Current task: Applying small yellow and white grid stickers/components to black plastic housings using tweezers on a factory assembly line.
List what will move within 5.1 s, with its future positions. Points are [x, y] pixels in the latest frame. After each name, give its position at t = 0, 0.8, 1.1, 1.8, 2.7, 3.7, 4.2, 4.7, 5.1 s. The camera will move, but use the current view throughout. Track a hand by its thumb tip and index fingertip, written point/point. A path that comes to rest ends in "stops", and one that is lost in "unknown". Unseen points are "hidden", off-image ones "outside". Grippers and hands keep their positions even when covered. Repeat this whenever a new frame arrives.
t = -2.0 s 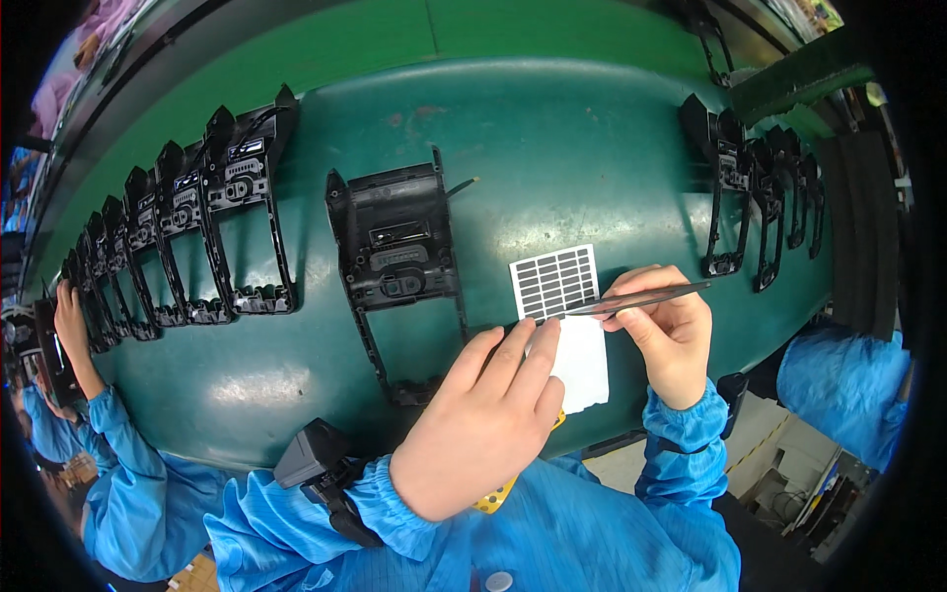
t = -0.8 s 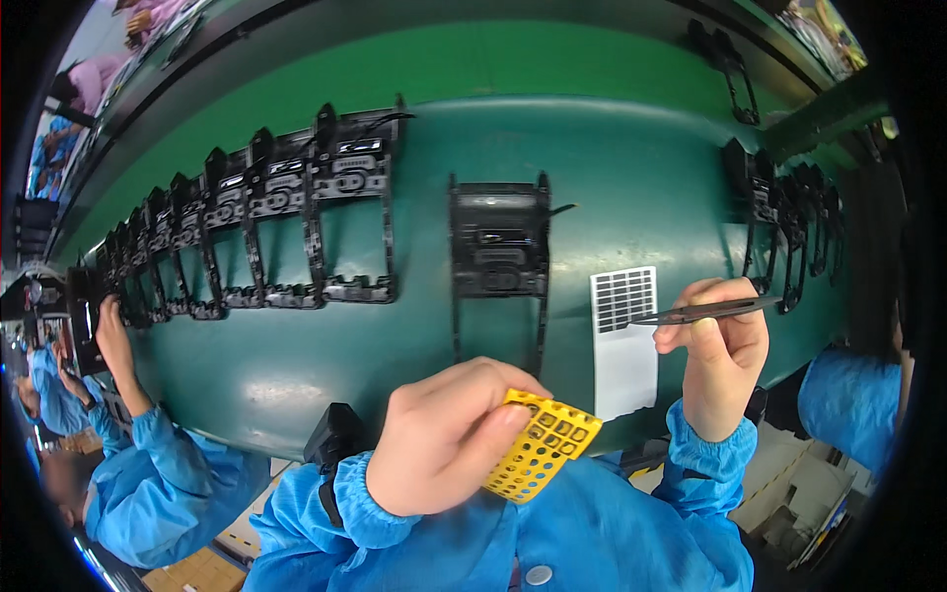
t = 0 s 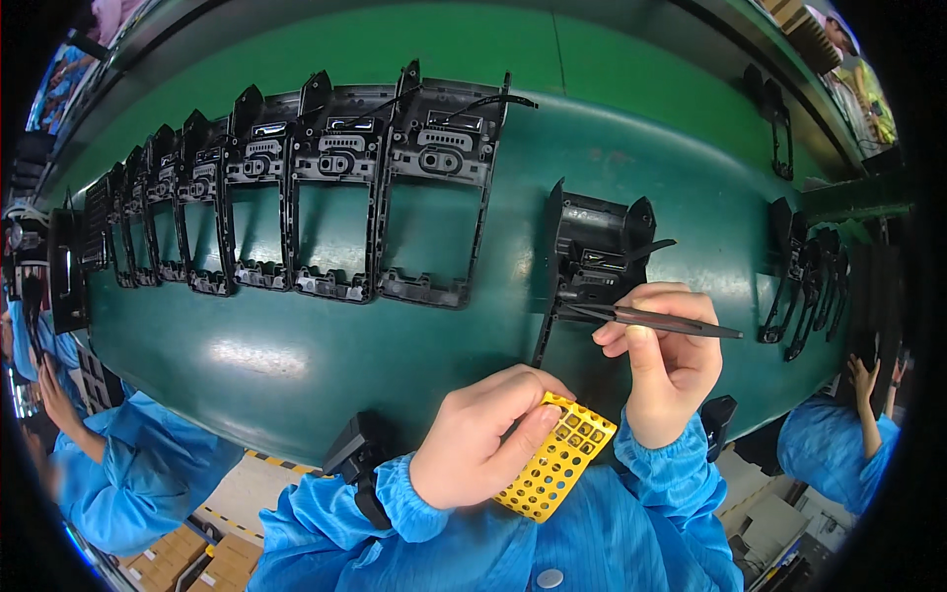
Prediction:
black tweezers: [658, 321] [654, 332] [662, 331] [649, 455] [651, 443] [647, 425] [720, 388] [698, 401] [692, 397]
yellow perforated sticker sheet: [553, 459] [556, 459] [554, 457] [563, 479] [564, 494] [551, 482] [542, 461] [544, 461] [549, 465]
left hand: [550, 409]/[554, 407] [551, 412]/[552, 413] [542, 404]/[543, 408] [551, 464]/[522, 465] [563, 467]/[550, 463] [545, 456]/[534, 446] [549, 423]/[547, 404] [545, 423]/[543, 406] [552, 429]/[549, 409]
right hand: [629, 325]/[641, 303] [617, 334]/[634, 313] [638, 336]/[655, 316] [558, 469]/[580, 426] [573, 468]/[587, 456] [573, 451]/[594, 438] [740, 398]/[676, 385] [692, 414]/[700, 374] [687, 412]/[694, 374]

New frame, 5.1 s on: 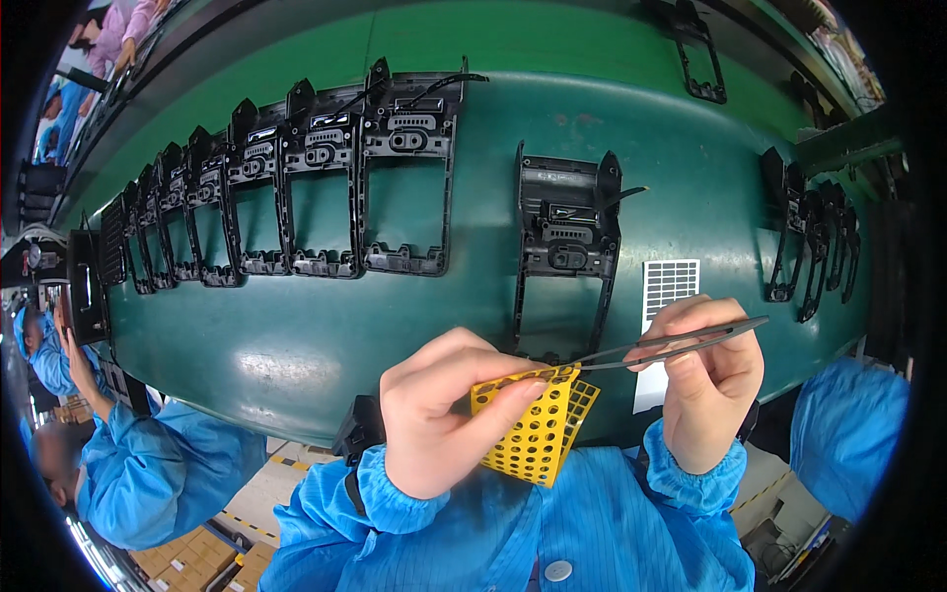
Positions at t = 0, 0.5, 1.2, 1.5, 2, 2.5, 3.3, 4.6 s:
black tweezers: [676, 343] [676, 346] [649, 259] [650, 258] [649, 258] [654, 263] [651, 265] [495, 172]
yellow perforated sticker sheet: [533, 425] [530, 423] [534, 408] [534, 409] [535, 409] [534, 409] [535, 414] [405, 349]
black plastic housing: [567, 256] [567, 256] [567, 256] [567, 256] [567, 256] [567, 256] [567, 256] [471, 156]
left hand: [534, 387]/[529, 365] [527, 380]/[525, 365] [528, 352]/[531, 346] [529, 352]/[530, 347] [530, 354]/[530, 348] [531, 352]/[531, 346] [530, 356]/[533, 349] [314, 291]/[335, 291]
right hand: [672, 359]/[677, 319] [670, 355]/[676, 320] [651, 263]/[653, 241] [650, 262]/[652, 239] [649, 262]/[651, 239] [645, 269]/[652, 244] [642, 291]/[646, 278] [488, 181]/[510, 187]

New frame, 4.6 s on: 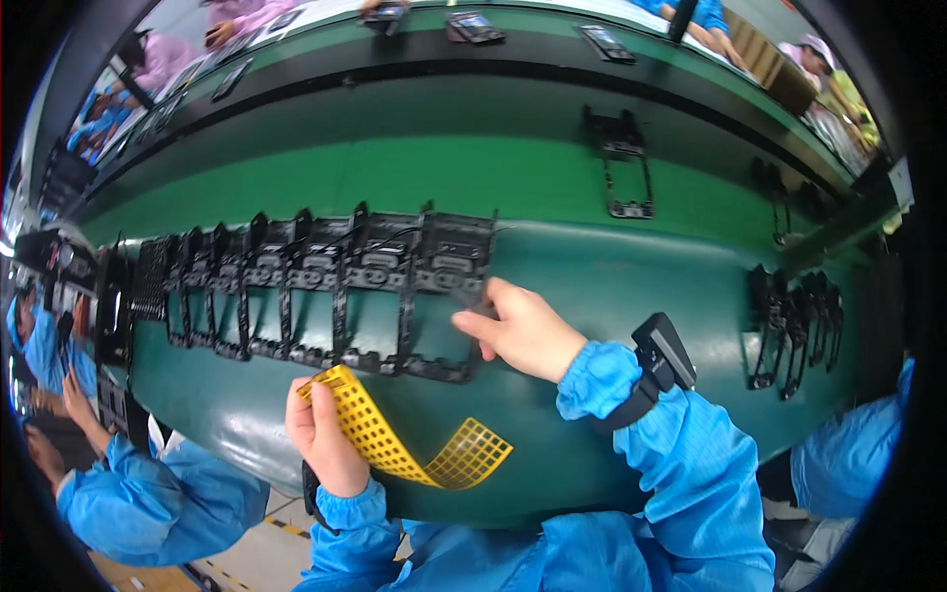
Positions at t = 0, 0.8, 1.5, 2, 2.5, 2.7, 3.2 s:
black tweezers: [473, 302] [625, 357] [721, 412] [708, 410] [706, 407] [706, 406] [726, 395]
yellow perforated sticker sheet: [382, 440] [595, 549] [622, 526] [619, 525] [624, 521] [622, 521] [618, 509]
black plastic housing: [623, 160] [596, 315] [590, 372] stops
left hand: [315, 383]/[331, 386] [607, 520]/[605, 517] [644, 478]/[640, 469] [637, 472]/[635, 464] [639, 465]/[637, 458] [639, 464]/[637, 456] [621, 467]/[616, 470]
right hand: [465, 311]/[487, 314] [625, 365]/[639, 352] [725, 407]/[709, 407] [698, 416]/[699, 399] [697, 413]/[698, 397] [699, 411]/[699, 396] [716, 400]/[717, 383]

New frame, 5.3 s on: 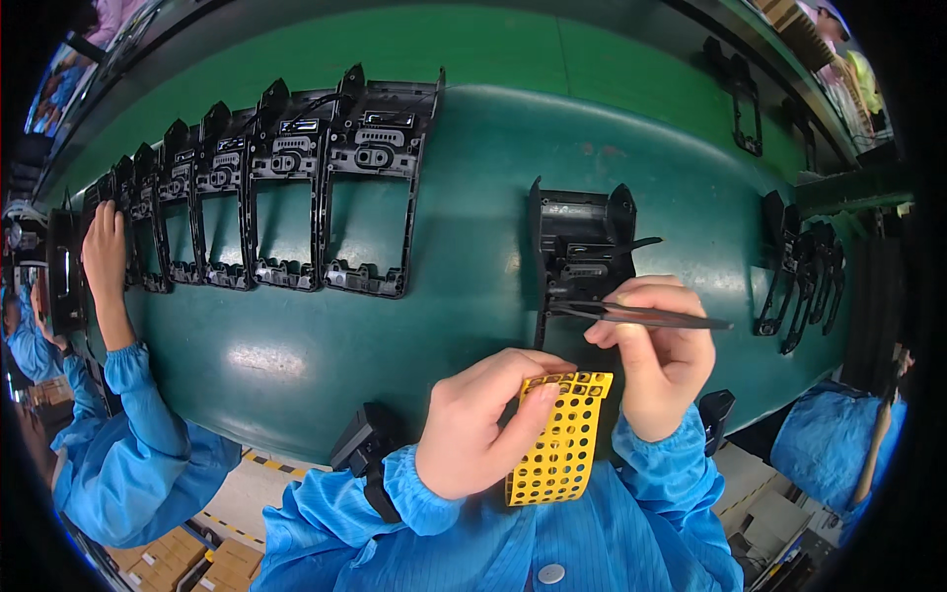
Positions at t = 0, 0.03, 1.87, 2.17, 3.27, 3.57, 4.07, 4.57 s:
black tweezers: [644, 315] [648, 315] [666, 292] [665, 293] [666, 295] [667, 303] [659, 358] [654, 354]
right hand: [622, 324]/[629, 298] [633, 324]/[638, 297] [658, 297]/[654, 276] [655, 298]/[652, 278] [650, 301]/[653, 278] [641, 311]/[651, 287] [609, 340]/[633, 325] [609, 335]/[627, 319]

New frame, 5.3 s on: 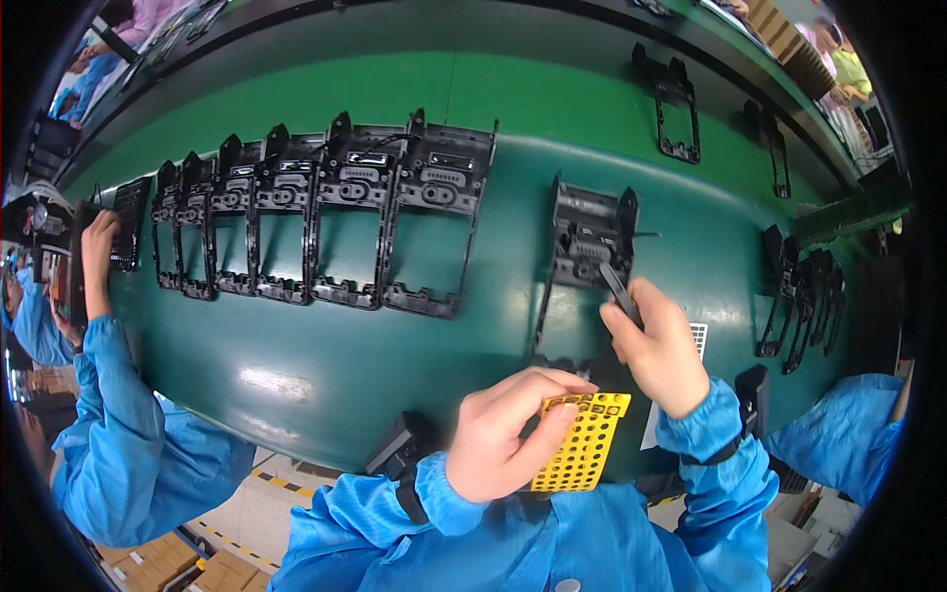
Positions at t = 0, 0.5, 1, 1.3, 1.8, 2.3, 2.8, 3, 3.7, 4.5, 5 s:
black tweezers: [620, 293] [557, 237] [693, 113] [652, 347] [744, 373] [722, 372] [723, 373] [723, 372] [739, 339] [685, 316] [685, 318]
yellow perforated sticker sheet: [579, 441] [552, 413] [546, 414] [625, 491] [649, 476] [647, 468] [648, 465] [647, 465] [631, 442] [617, 435] [617, 435]
black plastic housing: [584, 278] [523, 225] stops
black plastic housing: [673, 108] [673, 108] [672, 108] [644, 303] [634, 303] stops
left hand: [565, 401]/[564, 403] [527, 362]/[538, 356] [525, 363]/[526, 372] [624, 478]/[608, 478] [656, 446]/[653, 433] [649, 435]/[650, 422] [651, 425]/[649, 416] [651, 423]/[650, 413] [623, 408]/[608, 416] [606, 401]/[595, 405] [607, 401]/[597, 402]
right hand: [606, 315]/[624, 318] [549, 245]/[570, 245] [690, 135]/[701, 144] [646, 359]/[662, 347] [744, 366]/[726, 365] [712, 376]/[714, 361] [709, 377]/[711, 361] [708, 376]/[711, 362] [726, 344]/[728, 326] [661, 323]/[664, 302] [658, 325]/[664, 304]

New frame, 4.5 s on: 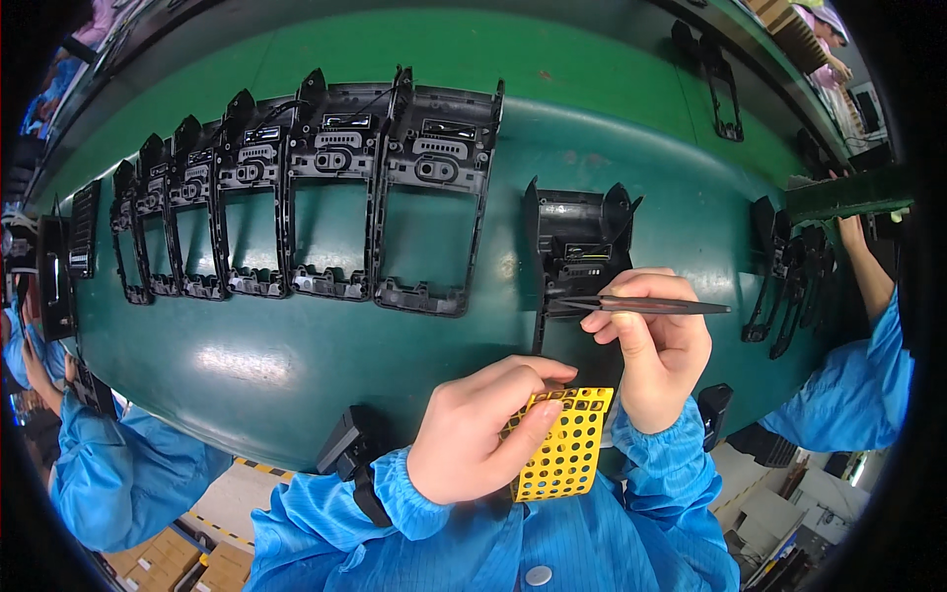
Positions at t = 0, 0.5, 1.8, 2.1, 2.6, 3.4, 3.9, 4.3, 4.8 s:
black tweezers: [647, 305] [646, 307] [659, 359] [659, 361] [662, 288] [661, 289] [664, 337] [739, 331] [617, 235]
yellow perforated sticker sheet: [561, 444] [561, 444] [558, 434] [559, 435] [560, 433] [560, 434] [560, 433] [560, 433] [501, 433]
black plastic housing: [579, 284] [579, 284] [579, 284] [579, 284] [579, 284] [579, 284] [579, 284] [579, 284] [563, 227]
left hand: [547, 405]/[536, 407] [548, 405]/[538, 403] [545, 390]/[541, 390] [542, 387]/[540, 391] [540, 388]/[541, 390] [543, 389]/[545, 382] [541, 387]/[542, 386] [540, 387]/[545, 383] [462, 390]/[483, 380]
right hand: [615, 312]/[620, 287] [612, 315]/[619, 289] [646, 371]/[646, 342] [651, 372]/[648, 343] [653, 292]/[649, 277] [644, 294]/[645, 274] [611, 330]/[634, 306] [705, 323]/[712, 312] [596, 253]/[607, 261]

